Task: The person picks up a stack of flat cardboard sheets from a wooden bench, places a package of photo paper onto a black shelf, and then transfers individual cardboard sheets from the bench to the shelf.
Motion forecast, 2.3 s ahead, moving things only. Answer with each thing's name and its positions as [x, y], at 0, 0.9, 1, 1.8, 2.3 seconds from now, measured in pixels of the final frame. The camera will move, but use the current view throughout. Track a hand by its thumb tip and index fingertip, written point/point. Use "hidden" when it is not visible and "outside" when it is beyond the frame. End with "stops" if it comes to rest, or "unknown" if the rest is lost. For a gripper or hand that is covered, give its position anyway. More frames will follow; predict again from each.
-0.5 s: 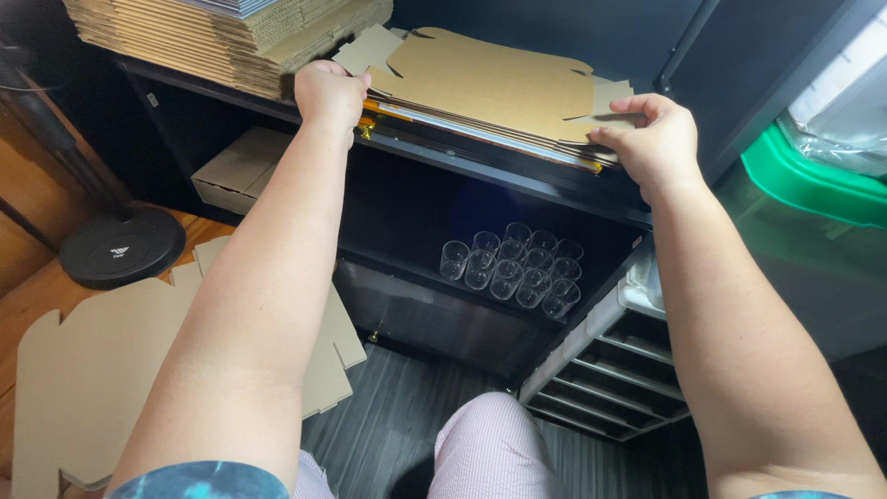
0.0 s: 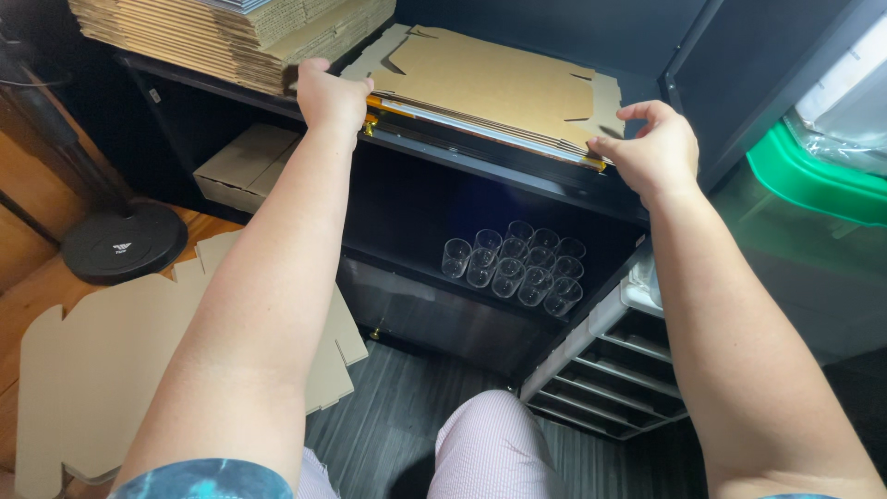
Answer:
flat die-cut brown cardboard sheets: [484, 83] [494, 101] [494, 101] hidden hidden
left hand: [374, 81]/[326, 63] [160, 395]/[138, 388] [114, 437]/[92, 432] [74, 489]/[11, 492] [67, 487]/[3, 498]
right hand: [593, 148]/[622, 127] [417, 251]/[420, 240] [377, 281]/[376, 271] [251, 392]/[246, 366] [254, 396]/[248, 367]

